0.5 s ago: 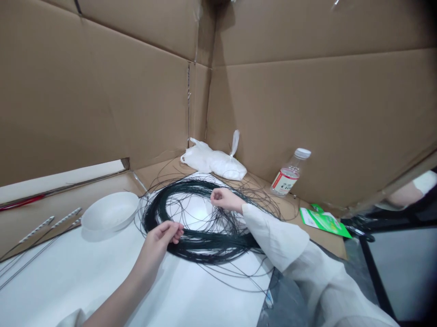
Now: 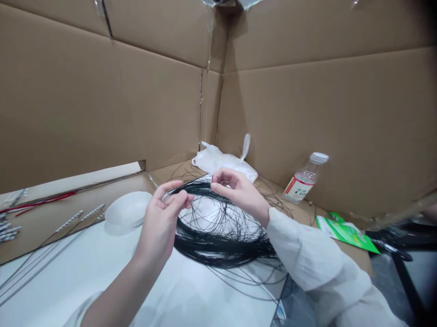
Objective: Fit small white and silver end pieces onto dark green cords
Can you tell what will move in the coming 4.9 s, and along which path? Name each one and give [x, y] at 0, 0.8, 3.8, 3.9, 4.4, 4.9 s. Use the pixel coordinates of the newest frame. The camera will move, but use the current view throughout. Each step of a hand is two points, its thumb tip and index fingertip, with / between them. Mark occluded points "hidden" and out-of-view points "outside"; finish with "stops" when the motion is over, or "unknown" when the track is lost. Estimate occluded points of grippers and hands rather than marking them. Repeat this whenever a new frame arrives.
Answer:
single dark green cord: [212, 184] [205, 177] outside [9, 196] [89, 201] [132, 264]
left hand: [187, 191]/[182, 181] [208, 185]/[207, 184] unknown
right hand: [212, 186]/[214, 187] [206, 175]/[208, 176] unknown

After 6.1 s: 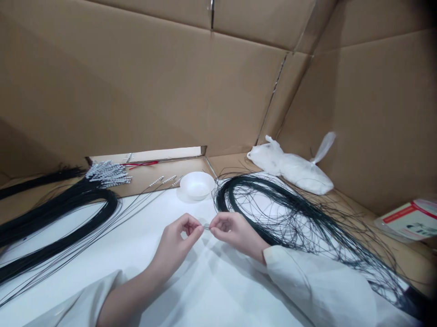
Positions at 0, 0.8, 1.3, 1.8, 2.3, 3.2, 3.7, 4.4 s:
single dark green cord: [207, 227] [193, 222] [198, 236] [198, 235] [198, 234] [194, 232] stops
left hand: [202, 227]/[201, 232] [188, 224]/[186, 231] [194, 234]/[195, 242] [196, 233]/[198, 235] [195, 228]/[199, 233] [202, 187]/[200, 186] [202, 179]/[201, 181] [201, 178]/[201, 178]
right hand: [212, 230]/[211, 232] [273, 169]/[292, 179] [207, 230]/[203, 222] [201, 234]/[199, 240] [202, 235]/[200, 242] [198, 235]/[197, 238] stops

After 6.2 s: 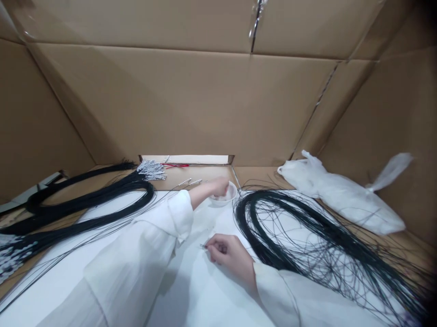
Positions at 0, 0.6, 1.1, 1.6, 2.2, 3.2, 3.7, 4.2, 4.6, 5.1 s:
single dark green cord: [206, 246] [205, 246] [206, 247] [203, 253] [219, 226] [217, 224] [217, 227] [218, 226] [220, 225] [219, 228]
right hand: [212, 249]/[206, 253] [212, 250]/[206, 252] [212, 250]/[206, 252] [210, 256]/[204, 259] [225, 231]/[219, 230] [219, 235]/[216, 238] [220, 237]/[218, 242] [220, 239]/[218, 240] [222, 236]/[221, 238] [221, 239]/[216, 239]

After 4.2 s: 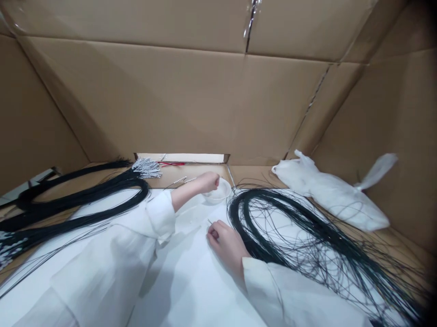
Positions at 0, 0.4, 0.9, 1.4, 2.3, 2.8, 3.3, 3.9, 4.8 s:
single dark green cord: [210, 223] [213, 221] [211, 224] [204, 237] [193, 254] stops
small white and silver end piece: hidden hidden [205, 233] [191, 252] [191, 253] [191, 254] [191, 255] stops
left hand: [221, 187]/[218, 185] [200, 218]/[201, 224] [202, 233]/[207, 236] [189, 248]/[191, 254] [191, 250]/[196, 251] [191, 250]/[196, 253] [192, 251]/[196, 255] stops
right hand: [212, 235]/[210, 237] [214, 232]/[213, 234] [213, 235]/[208, 236] [207, 238]/[204, 238] [195, 257]/[193, 261] [194, 257]/[194, 261] [193, 258]/[192, 262] [192, 257]/[192, 262] [196, 259]/[195, 262]

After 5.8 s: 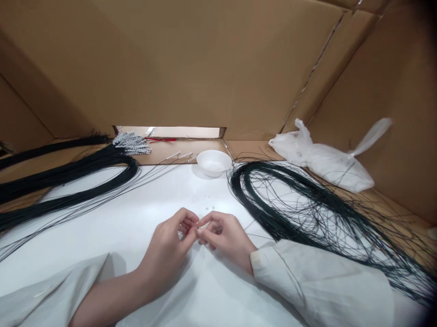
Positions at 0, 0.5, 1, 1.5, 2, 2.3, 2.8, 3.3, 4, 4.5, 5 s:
single dark green cord: [199, 227] [223, 208] [215, 217] [214, 226] stops
small white and silver end piece: [204, 208] [204, 208] [213, 215] [215, 227] stops
left hand: [196, 227]/[199, 226] [203, 216]/[209, 213] [210, 211]/[212, 217] [210, 224]/[214, 226] [212, 225]/[215, 227] stops
right hand: [200, 231]/[199, 229] [226, 213]/[224, 213] [221, 223]/[219, 222] [218, 230]/[217, 231] stops

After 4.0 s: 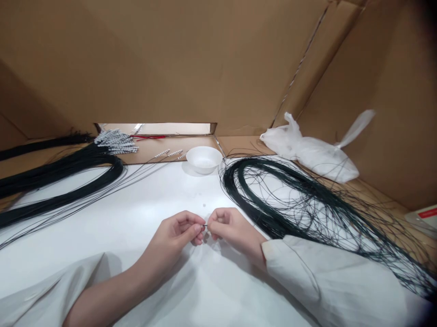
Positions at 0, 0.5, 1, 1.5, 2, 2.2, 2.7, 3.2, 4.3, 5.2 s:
small white and silver end piece: [203, 226] [203, 225] [202, 226] [201, 224] [200, 223] [200, 224] [200, 225] [198, 226] [195, 236] hidden
right hand: [209, 228]/[209, 232] [208, 229]/[209, 231] [208, 228]/[208, 230] [209, 229]/[207, 231] [205, 228]/[205, 232] [206, 230]/[205, 233] [206, 230]/[206, 233] [204, 227]/[206, 233] [200, 223]/[200, 228] [204, 222]/[205, 224]

